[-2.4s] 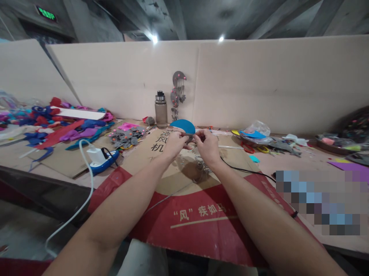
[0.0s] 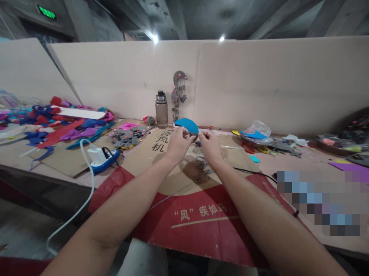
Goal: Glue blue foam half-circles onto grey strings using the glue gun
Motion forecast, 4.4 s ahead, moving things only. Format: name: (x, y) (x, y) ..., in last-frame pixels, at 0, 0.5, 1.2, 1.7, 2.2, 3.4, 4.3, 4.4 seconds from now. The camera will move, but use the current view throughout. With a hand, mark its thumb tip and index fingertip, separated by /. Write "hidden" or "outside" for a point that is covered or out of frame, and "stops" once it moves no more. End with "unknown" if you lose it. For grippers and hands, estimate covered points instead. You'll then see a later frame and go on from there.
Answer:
blue foam crescent: (187, 125) (201, 126) (202, 128) (201, 126) (202, 125) (186, 125) (185, 123) (185, 122)
left hand: (195, 138)/(190, 135) (193, 138)/(195, 140) (193, 134)/(194, 135) (191, 131)/(191, 133) (189, 130)/(190, 131) (193, 138)/(191, 140) (192, 133)/(189, 134) (192, 132)/(189, 134)

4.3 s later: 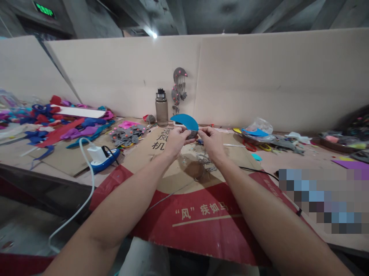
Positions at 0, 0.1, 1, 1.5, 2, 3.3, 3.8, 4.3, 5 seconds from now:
blue foam crescent: (186, 120) (186, 120) (189, 123) (203, 128) (201, 127) (178, 109) (187, 111) (183, 117) (186, 118)
blue glue gun: hidden hidden hidden hidden hidden hidden hidden (209, 117) (197, 124)
left hand: (193, 130)/(190, 132) (193, 130)/(189, 132) (191, 133)/(191, 133) (194, 135)/(195, 136) (193, 130)/(192, 131) (170, 119)/(171, 119) (178, 122)/(177, 121) (177, 125)/(176, 124) (181, 125)/(179, 126)
right hand: (199, 131)/(197, 133) (198, 130)/(197, 132) (196, 132)/(198, 135) (197, 132)/(196, 135) (197, 133)/(196, 136) (196, 138)/(195, 146) unknown

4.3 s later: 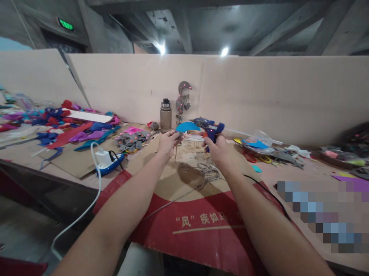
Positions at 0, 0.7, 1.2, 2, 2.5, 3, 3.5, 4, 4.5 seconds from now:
blue foam crescent: (187, 126) (189, 128) (188, 127) (185, 125) (181, 121) (193, 128) (199, 134) (200, 132) (202, 132)
blue glue gun: (211, 129) (200, 135) (200, 135) (201, 135) (201, 135) (211, 152) (217, 158) (217, 158) hidden
left hand: (180, 134)/(179, 133) (184, 134)/(183, 135) (183, 134)/(182, 133) (180, 131)/(178, 131) (175, 129)/(173, 129) (183, 134)/(183, 133) (189, 136)/(189, 135) stops
right hand: (205, 137)/(206, 135) (197, 143)/(198, 135) (197, 143)/(198, 135) unknown

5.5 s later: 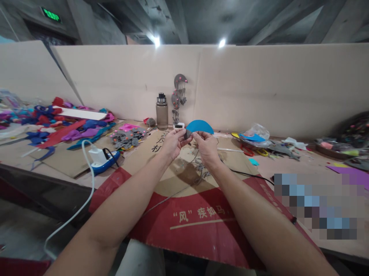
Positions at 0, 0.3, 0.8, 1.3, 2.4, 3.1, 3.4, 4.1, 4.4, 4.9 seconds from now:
blue foam crescent: (199, 126) (194, 129) (184, 128) (185, 129) (140, 115) (171, 115) (169, 116) (172, 117) stops
tangled grey string: (200, 169) (200, 168) (200, 168) (201, 168) (202, 160) (189, 184) stops
blue glue gun: hidden hidden hidden hidden hidden (207, 149) (212, 128) (198, 130) stops
left hand: (186, 130)/(185, 130) (193, 135)/(194, 133) (193, 139)/(193, 139) (194, 140)/(194, 139) (150, 120)/(148, 122) (177, 124)/(175, 125) (177, 126)/(175, 125) (179, 129)/(176, 128) stops
right hand: (193, 132)/(192, 134) (192, 133)/(191, 134) (195, 136)/(195, 136) (197, 137)/(194, 138) (198, 137)/(191, 142) (208, 153)/(209, 152) (210, 137)/(211, 136) (194, 138)/(195, 132) stops

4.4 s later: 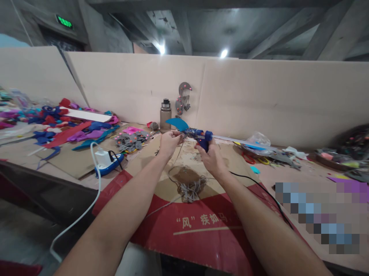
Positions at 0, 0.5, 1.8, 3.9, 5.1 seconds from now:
blue foam crescent: (178, 123) (178, 123) (183, 125) (189, 128) (203, 134)
blue glue gun: (202, 137) (203, 138) (204, 154) hidden hidden
left hand: (185, 135)/(181, 134) (184, 133)/(182, 134) (186, 137)/(185, 135) (191, 136)/(191, 138) (198, 144)/(196, 144)
right hand: (198, 145)/(199, 138) (199, 145)/(200, 137) (205, 146)/(209, 148) unknown

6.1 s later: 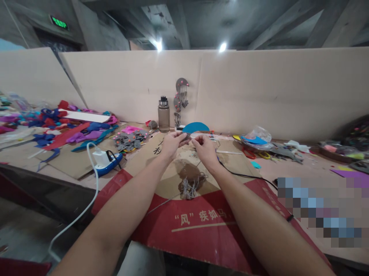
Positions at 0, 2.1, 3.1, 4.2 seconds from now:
blue foam crescent: (195, 126) (186, 123) stops
tangled grey string: (190, 188) (197, 198) stops
left hand: (186, 134)/(186, 134) (181, 130)/(180, 132) stops
right hand: (193, 140)/(194, 142) (194, 140)/(194, 134) (196, 141)/(197, 132) (197, 140)/(198, 131)

